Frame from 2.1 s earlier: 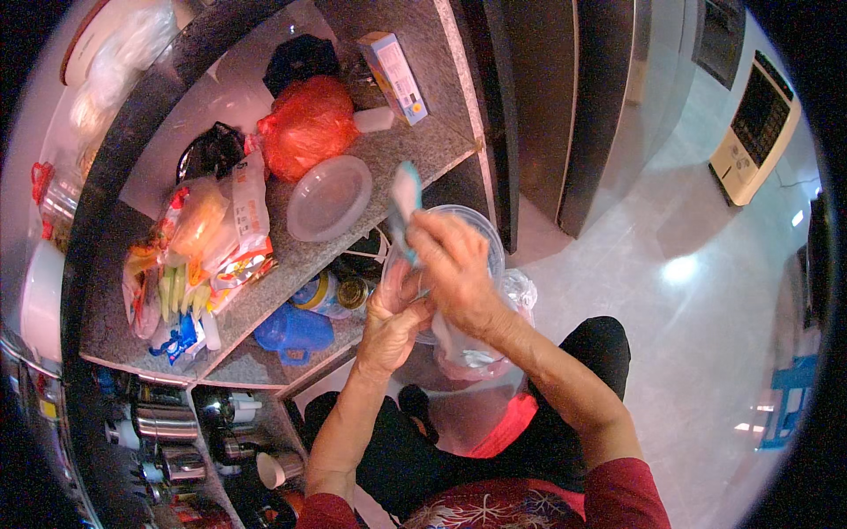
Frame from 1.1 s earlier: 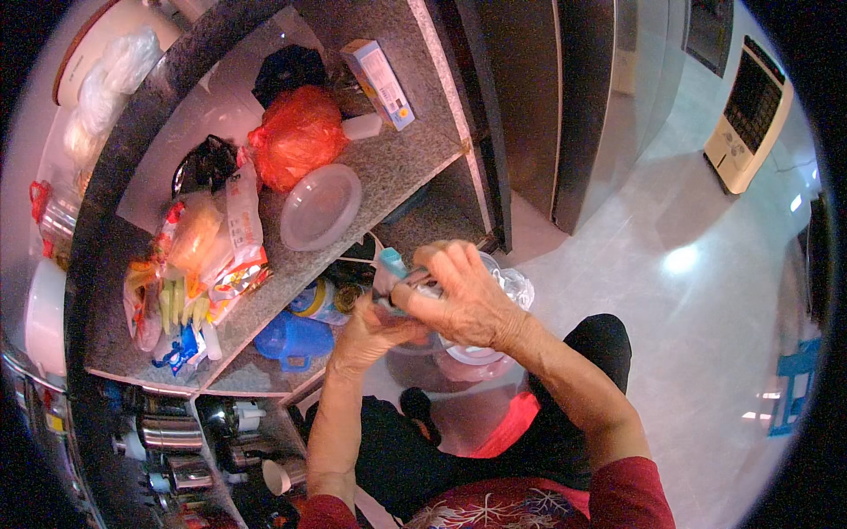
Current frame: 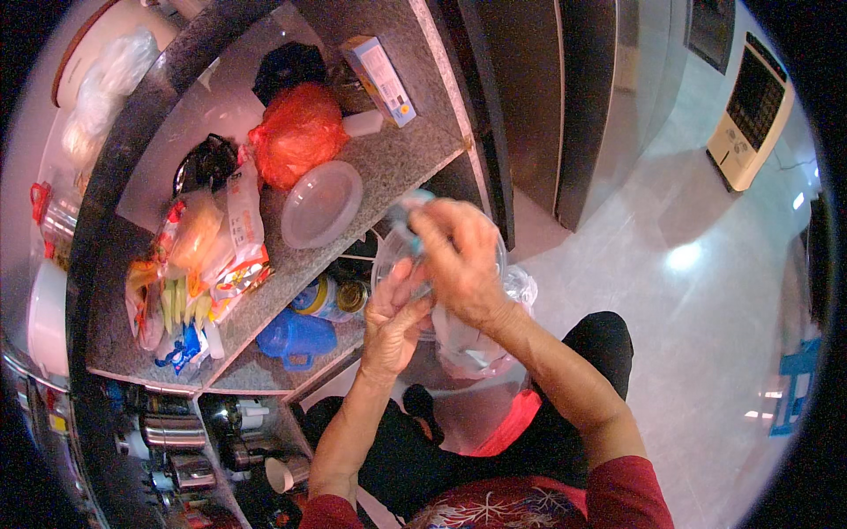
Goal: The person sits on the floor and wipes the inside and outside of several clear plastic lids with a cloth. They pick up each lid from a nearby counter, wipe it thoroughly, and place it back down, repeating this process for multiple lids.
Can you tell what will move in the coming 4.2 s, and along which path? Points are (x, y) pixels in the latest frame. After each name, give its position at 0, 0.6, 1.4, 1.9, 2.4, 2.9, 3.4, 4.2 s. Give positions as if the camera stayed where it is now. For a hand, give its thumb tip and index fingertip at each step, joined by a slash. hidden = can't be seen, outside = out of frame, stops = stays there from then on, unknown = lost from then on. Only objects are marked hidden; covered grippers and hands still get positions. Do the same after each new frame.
teal-edged cleaning cloth: (412, 216) (460, 212) (423, 226) (497, 230) (417, 249) (453, 218) (403, 243) (404, 275)
clear round plastic lid: (437, 271) (405, 266) (453, 289) (475, 334) (423, 301) (416, 279) (448, 276) (450, 272)
left hand: (421, 303)/(405, 260) (403, 296)/(384, 251) (432, 301)/(435, 272) (459, 317)/(459, 299) (389, 280)/(401, 255) (384, 288)/(399, 256) (372, 282)/(402, 257) (366, 276)/(415, 255)
right hand: (425, 258)/(416, 218) (469, 237)/(469, 199) (433, 260)/(426, 229) (542, 181)/(538, 159) (417, 312)/(408, 271) (462, 245)/(458, 214) (416, 307)/(398, 270) (424, 342)/(397, 310)

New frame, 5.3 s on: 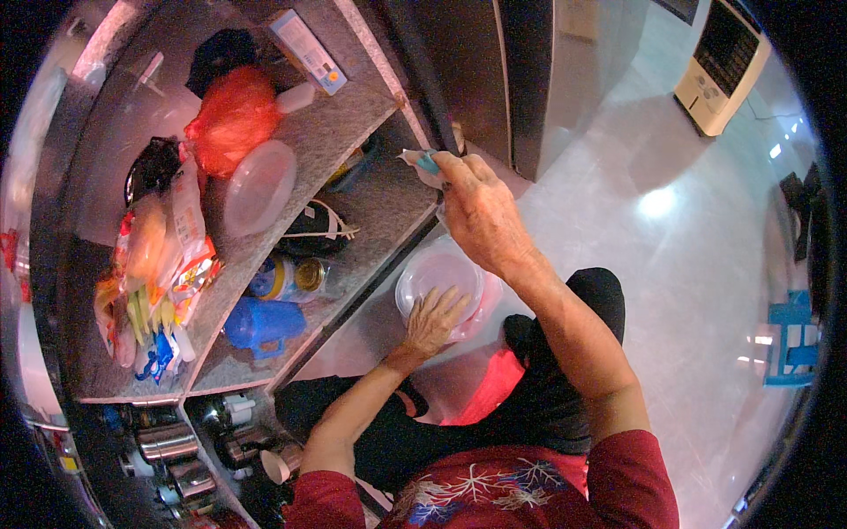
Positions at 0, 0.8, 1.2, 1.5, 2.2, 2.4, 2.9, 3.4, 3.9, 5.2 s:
teal-edged cleaning cloth: (423, 167) (419, 171) (413, 167) (407, 175) (400, 162) (369, 174) (381, 153) (345, 179) (321, 215) (375, 165)
clear round plastic lid: (439, 291) (441, 288) (431, 290) (420, 302) stops
clear round plastic lid: (259, 188) (259, 188) (259, 188) (258, 190) (249, 167) (309, 194) (364, 224) (384, 218) (365, 214) (355, 234)
left hand: (463, 324)/(467, 296) (471, 327)/(468, 300) (454, 292)/(439, 256) (285, 206)/(260, 187) (253, 194)/(245, 192) (311, 215)/(296, 203) (385, 269)/(350, 258) (370, 288)/(339, 226) (296, 252)/(325, 218) (357, 276)/(338, 226)
right hand: (452, 191)/(439, 156) (450, 195)/(433, 162) (443, 190)/(428, 157) (441, 191)/(424, 162) (432, 193)/(416, 154) (405, 212)/(385, 172) (394, 187)/(383, 162) (358, 228)/(343, 206) (339, 282)/(318, 253) (384, 210)/(377, 171)

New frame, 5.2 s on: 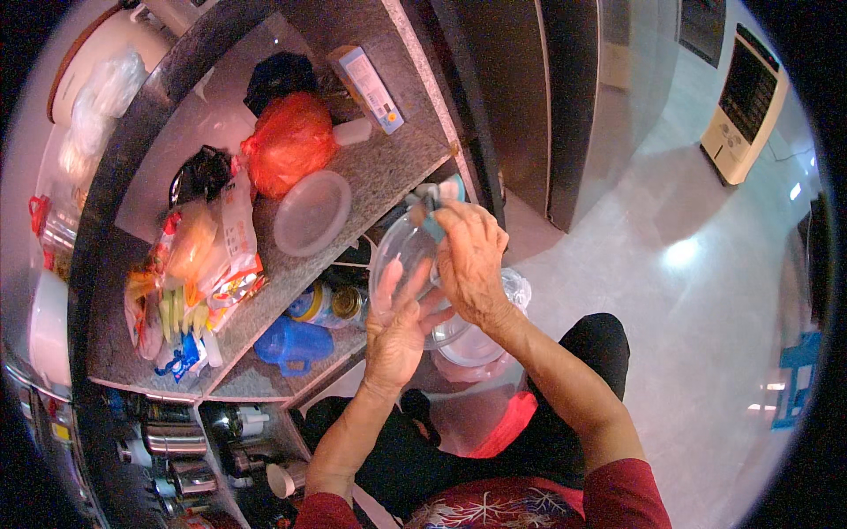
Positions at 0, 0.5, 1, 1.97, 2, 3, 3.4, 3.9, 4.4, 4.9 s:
teal-edged cleaning cloth: (437, 208) (452, 229) (429, 217) (451, 240) (449, 241) (372, 265) (437, 244) (428, 276) (476, 236) (396, 279)
clear round plastic lid: (410, 268) (392, 260) (402, 284) (394, 262) (392, 261) (433, 275) (432, 303) (413, 297) (429, 290) (424, 286)
left hand: (412, 306)/(396, 259) (335, 296)/(359, 244) (394, 317)/(385, 257) (382, 299)/(352, 249) (377, 296)/(349, 249) (364, 293)/(397, 266) (421, 321)/(411, 273) (374, 282)/(410, 288) (406, 306)/(396, 268) (368, 286)/(376, 257)
right hand: (440, 249)/(439, 214) (452, 245)/(451, 218) (445, 252)/(436, 220) (443, 263)/(451, 234) (439, 268)/(448, 236) (394, 318)/(376, 290) (440, 256)/(438, 227) (432, 286)/(431, 270) (494, 211)/(486, 213) (419, 340)/(399, 306)

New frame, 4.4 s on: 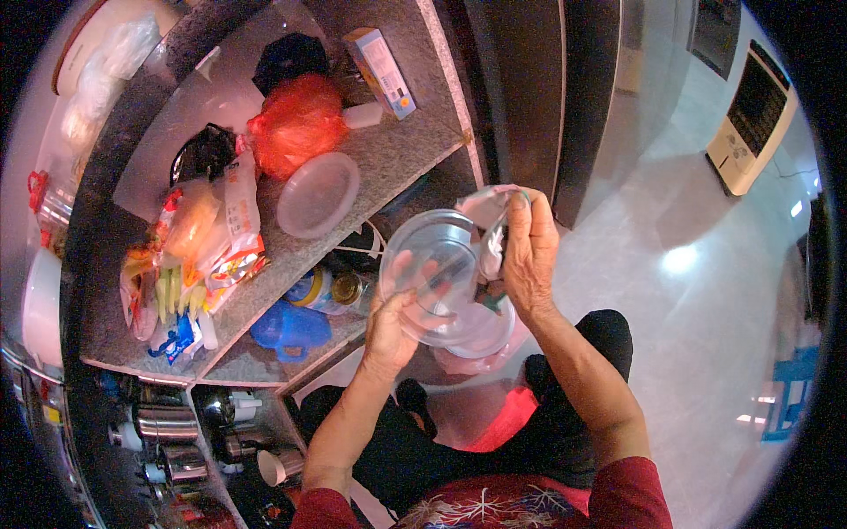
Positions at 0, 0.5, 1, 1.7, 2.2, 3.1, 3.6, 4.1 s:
teal-edged cleaning cloth: (490, 225) (404, 264) (451, 218) (397, 261) (480, 245) (397, 257) (402, 245) (485, 235)
clear round plastic lid: (437, 278) (433, 273) (446, 286) (450, 284) (428, 271) (445, 282) (466, 298) (452, 282)
left hand: (413, 292)/(404, 254) (375, 270)/(384, 242) (394, 274)/(399, 244) (371, 271)/(399, 250) (385, 271)/(379, 240) (352, 272)/(398, 250) (375, 270)/(415, 255) (411, 274)/(404, 241)
right hand: (510, 200)/(500, 202) (425, 328)/(407, 293) (443, 253)/(439, 219) (408, 316)/(392, 289) (463, 279)/(470, 263) (410, 314)/(394, 290) (411, 307)/(397, 280) (489, 238)/(486, 212)

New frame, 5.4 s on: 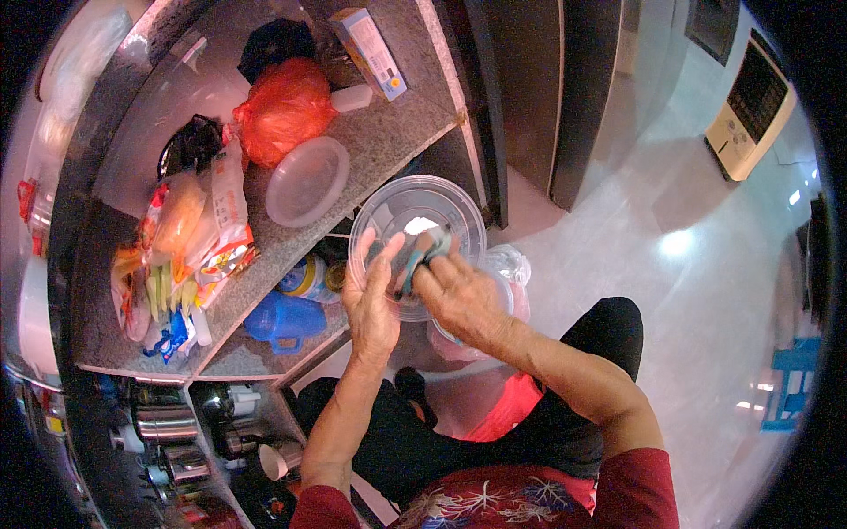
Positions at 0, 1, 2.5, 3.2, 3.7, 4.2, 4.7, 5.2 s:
teal-edged cleaning cloth: (422, 255) (438, 218) (452, 196) (427, 311) (511, 195) (502, 201) (488, 206) (488, 204)
clear round plastic lid: (417, 247) (415, 259) (459, 279) (414, 264) (449, 298) (479, 304) stops
left hand: (383, 258)/(366, 232) (373, 259)/(375, 236) (391, 261)/(403, 237) (371, 259)/(360, 232) (409, 286)/(405, 284) (445, 296)/(441, 290) (436, 299)/(423, 290) (432, 312)/(428, 296)
right hand: (429, 294)/(426, 274) (448, 246)/(445, 218) (453, 231)/(447, 201) (441, 318)/(426, 307) (531, 217)/(523, 197) (523, 224)/(515, 205) (514, 226)/(501, 206) (511, 228)/(500, 211)

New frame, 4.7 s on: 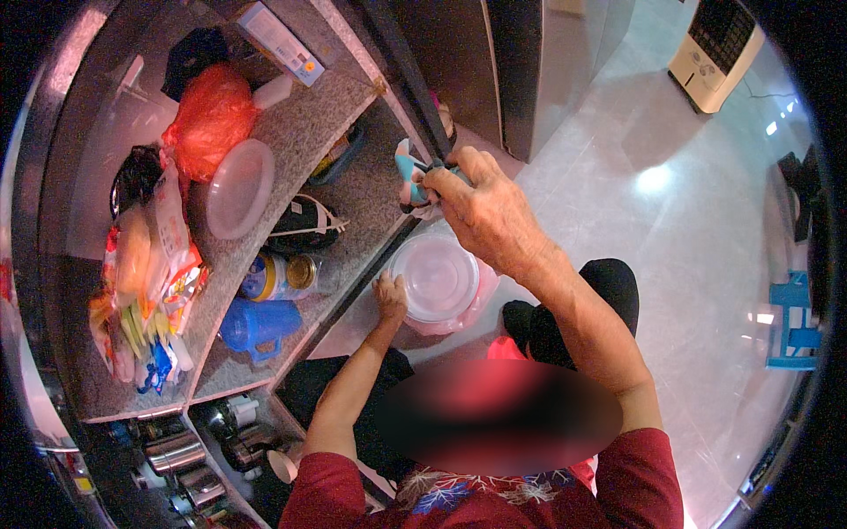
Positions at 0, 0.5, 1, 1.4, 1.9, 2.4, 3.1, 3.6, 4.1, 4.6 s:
teal-edged cleaning cloth: (414, 181) (415, 178) (396, 189) (390, 195) (373, 205) (354, 216) (283, 237) (355, 180) (307, 204) (301, 239)
clear round plastic lid: (434, 278) (437, 276) (397, 314) stops
clear round plastic lid: (241, 189) (241, 189) (241, 189) (241, 190) (234, 191) (240, 196) (312, 190) (340, 237) (360, 228) (352, 227)
left hand: (403, 277)/(389, 269) (402, 289)/(396, 273) (309, 228)/(279, 219) (259, 214)/(259, 208) (245, 210)/(247, 211) (242, 215)/(236, 214) (322, 262)/(294, 218) (361, 279)/(331, 238) (360, 288)/(337, 244) (341, 306)/(309, 241)
right hand: (448, 197)/(429, 178) (446, 200)/(429, 183) (428, 206)/(413, 191) (423, 210)/(404, 197) (406, 218)/(388, 206) (383, 230)/(367, 219) (332, 266)/(302, 246) (363, 187)/(361, 156) (332, 236)/(333, 219) (328, 268)/(295, 254)

